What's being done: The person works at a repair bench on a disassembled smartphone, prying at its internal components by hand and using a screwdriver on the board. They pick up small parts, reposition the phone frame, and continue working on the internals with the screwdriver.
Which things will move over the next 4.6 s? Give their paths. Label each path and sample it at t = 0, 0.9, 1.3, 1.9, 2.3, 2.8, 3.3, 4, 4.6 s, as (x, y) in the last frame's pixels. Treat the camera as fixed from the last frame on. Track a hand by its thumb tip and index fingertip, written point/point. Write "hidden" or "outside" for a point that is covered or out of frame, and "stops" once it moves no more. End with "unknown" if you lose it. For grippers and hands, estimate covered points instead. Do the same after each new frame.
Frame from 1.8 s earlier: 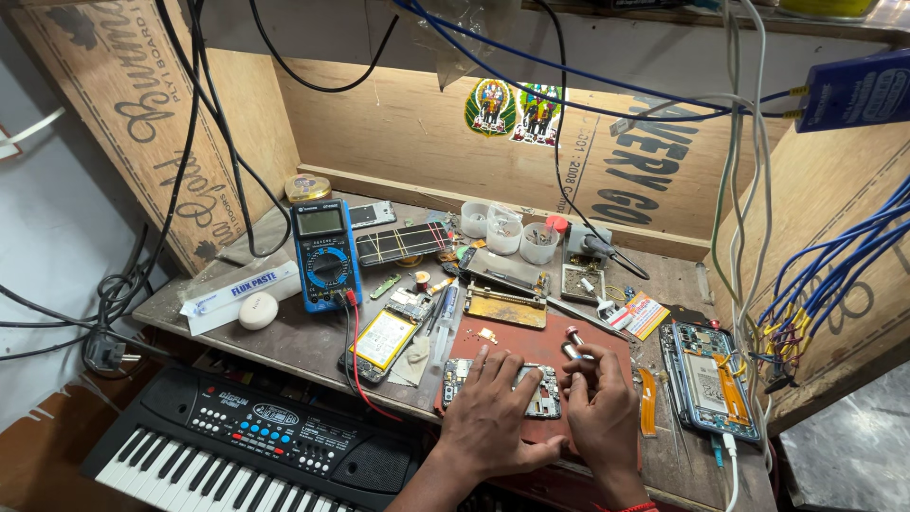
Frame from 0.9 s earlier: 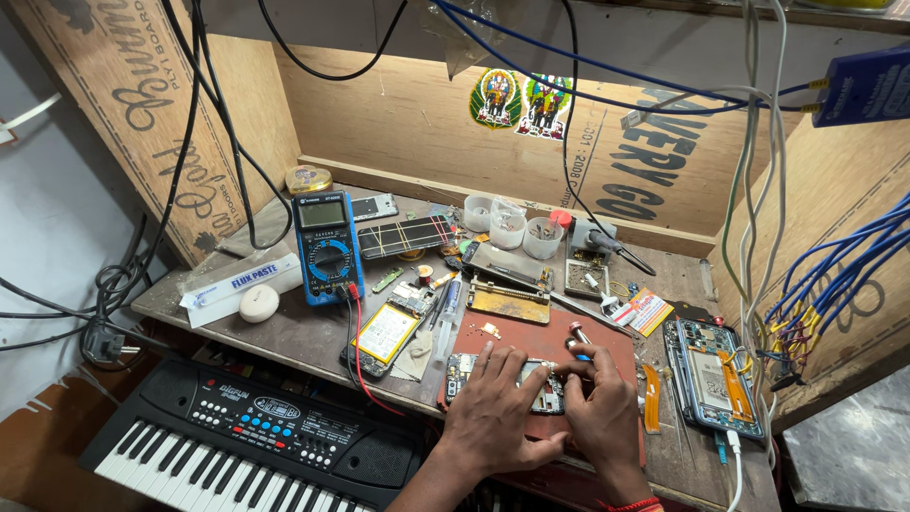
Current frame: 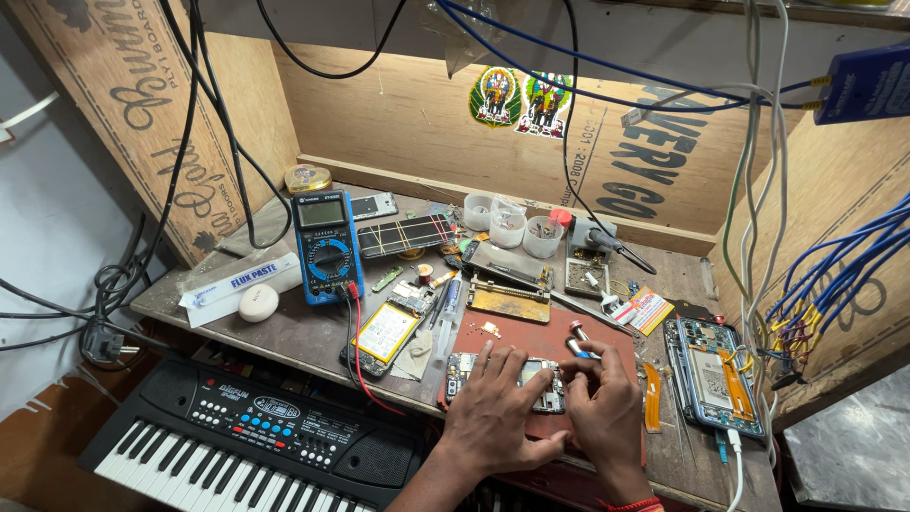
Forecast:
left hand: (563, 444)/(545, 371) (564, 445)/(549, 370) (553, 455)/(538, 371) (552, 450)/(527, 364) (551, 447)/(525, 363) (552, 450)/(522, 361) (547, 449)/(520, 359) (557, 454)/(524, 362) (558, 453)/(525, 365)
right hand: (579, 372)/(580, 348) (577, 376)/(578, 351) (565, 379)/(568, 354) (560, 374)/(563, 350) (561, 377)/(561, 356) (556, 377)/(554, 360) (548, 385)/(544, 370) (553, 377)/(561, 356) (552, 376)/(558, 359)

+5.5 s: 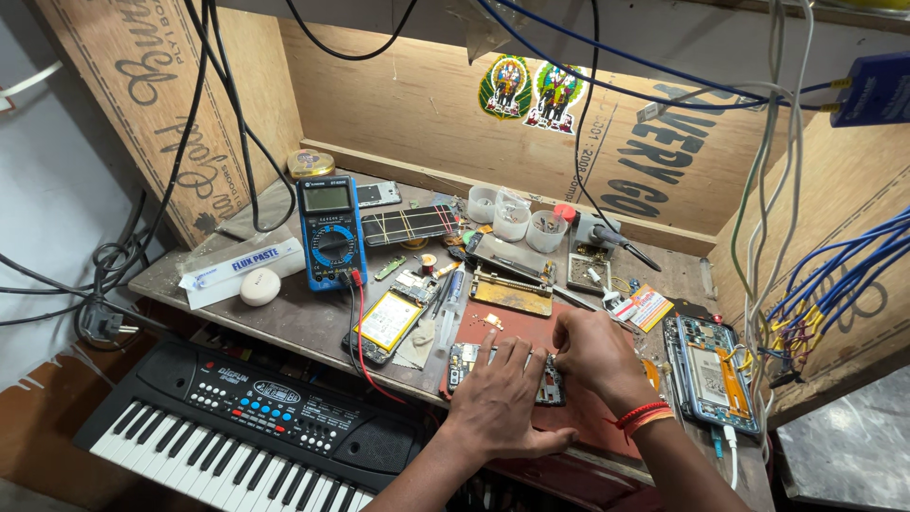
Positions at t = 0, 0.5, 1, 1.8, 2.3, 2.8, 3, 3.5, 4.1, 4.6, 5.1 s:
right hand: (563, 356)/(565, 343) (567, 360)/(570, 345) (569, 370)/(567, 359) (564, 381)/(559, 369) (567, 379)/(562, 369) (567, 380)/(561, 370) (565, 380)/(560, 370) (561, 379)/(559, 374) (568, 377)/(564, 368) (560, 368)/(562, 360) (555, 372)/(560, 365)

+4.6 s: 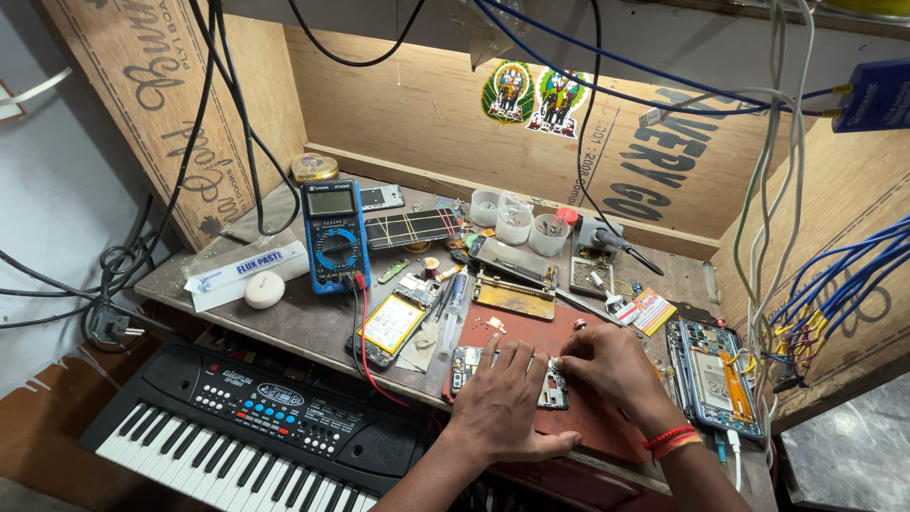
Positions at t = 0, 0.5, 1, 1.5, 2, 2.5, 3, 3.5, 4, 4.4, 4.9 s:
disassembled smartphone frame: (509, 377) (513, 381) (506, 370) (498, 355) (502, 359) (514, 387) (514, 387) (514, 385) (515, 387) stops
left hand: (573, 444)/(537, 353) (573, 443)/(541, 358) (583, 443)/(546, 341) (588, 447)/(536, 316) (591, 448)/(540, 328) (585, 460)/(543, 363) (573, 446)/(539, 367) stops
right hand: (564, 363)/(567, 354) (559, 367)/(564, 360) (573, 353)/(571, 345) (571, 336)/(582, 331) (575, 340)/(580, 327) (573, 369)/(576, 358) (565, 372)/(567, 362) (567, 372)/(564, 365) (566, 374)/(563, 367) (565, 378)/(562, 370) (560, 380)/(561, 373)

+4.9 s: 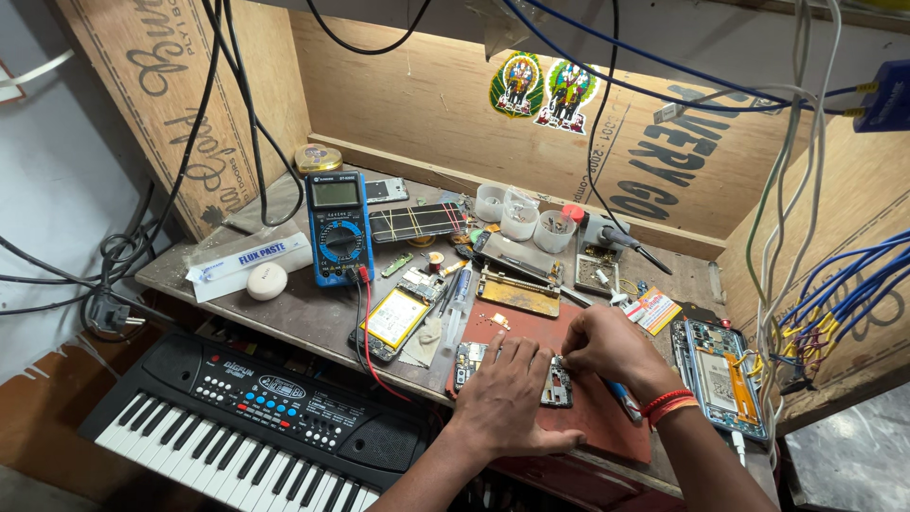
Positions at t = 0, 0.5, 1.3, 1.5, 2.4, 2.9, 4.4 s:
disassembled smartphone frame: (513, 374) (513, 367) (522, 384) stops
left hand: (584, 443)/(544, 344) (583, 442)/(543, 346) (577, 437)/(546, 365) (573, 437)/(541, 367) (576, 432)/(552, 372) (577, 436)/(553, 371) (500, 371)/(482, 337)
right hand: (568, 361)/(568, 353) (570, 356)/(571, 346) (566, 375)/(568, 364) (563, 374)/(567, 365) (555, 381)/(556, 371) (561, 378)/(563, 369) (604, 373)/(595, 378)

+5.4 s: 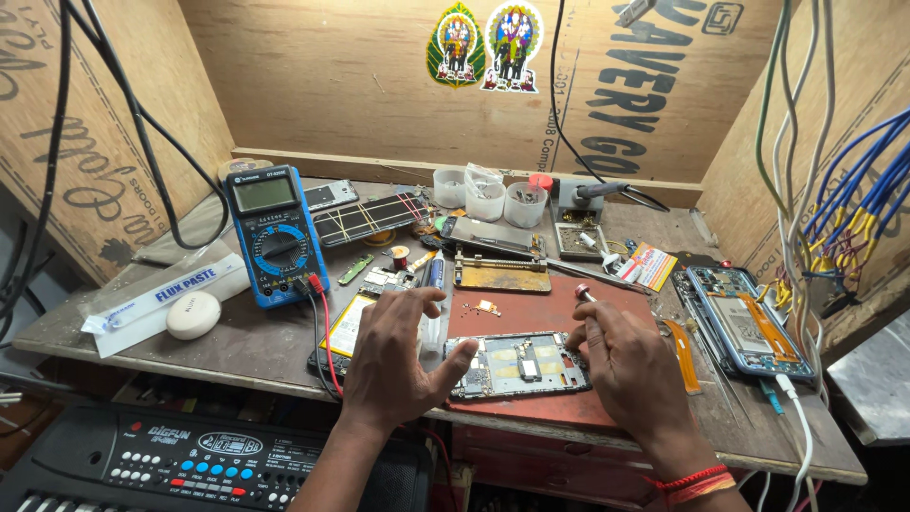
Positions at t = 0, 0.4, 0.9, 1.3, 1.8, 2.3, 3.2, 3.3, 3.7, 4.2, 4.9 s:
small black and silver phone module: (529, 367) (529, 367) (529, 367) (531, 362) (534, 357) (596, 322) (570, 360) stops
right hand: (587, 319)/(580, 316) (595, 321)/(585, 314) (538, 397)/(523, 339) (529, 389)/(510, 364) (547, 376)/(549, 357) (602, 342)/(608, 329) (577, 385)/(590, 367) (577, 386)/(590, 366) (577, 386)/(589, 368) (586, 380)/(592, 365) (593, 383)/(574, 366)

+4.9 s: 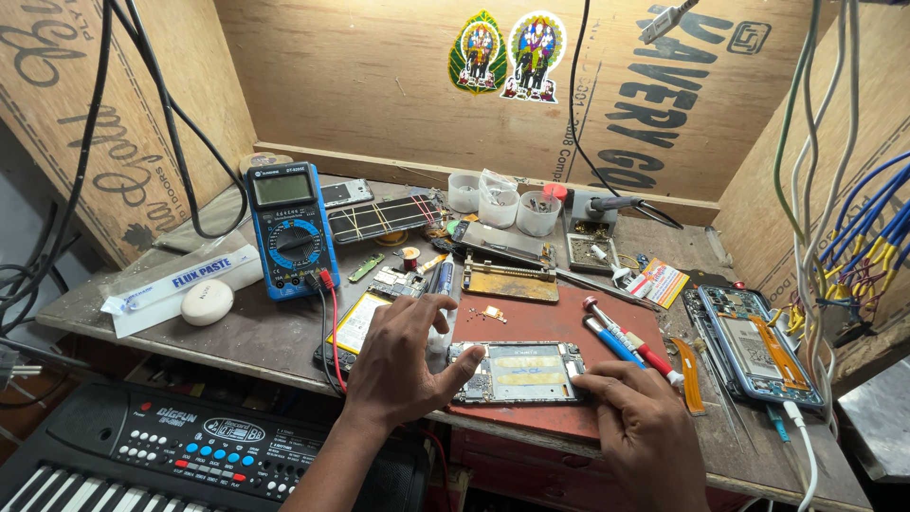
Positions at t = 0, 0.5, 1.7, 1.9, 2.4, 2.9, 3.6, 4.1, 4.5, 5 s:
left hand: (482, 352)/(454, 313) (481, 352)/(453, 315) (480, 350)/(452, 314) (479, 349)/(452, 314) (479, 349)/(449, 315) (527, 397)/(500, 331) (592, 459)/(571, 381) (598, 454)/(572, 390) (578, 450)/(572, 391) (548, 428)/(532, 430)
right hand: (600, 398)/(581, 378) (592, 386)/(579, 373) (593, 379)/(583, 376) (600, 352)/(594, 333) (590, 393)/(606, 365) (587, 396)/(604, 363) (584, 367)/(618, 351) (598, 376)/(607, 350) (497, 302)/(496, 293) (481, 303)/(482, 298)

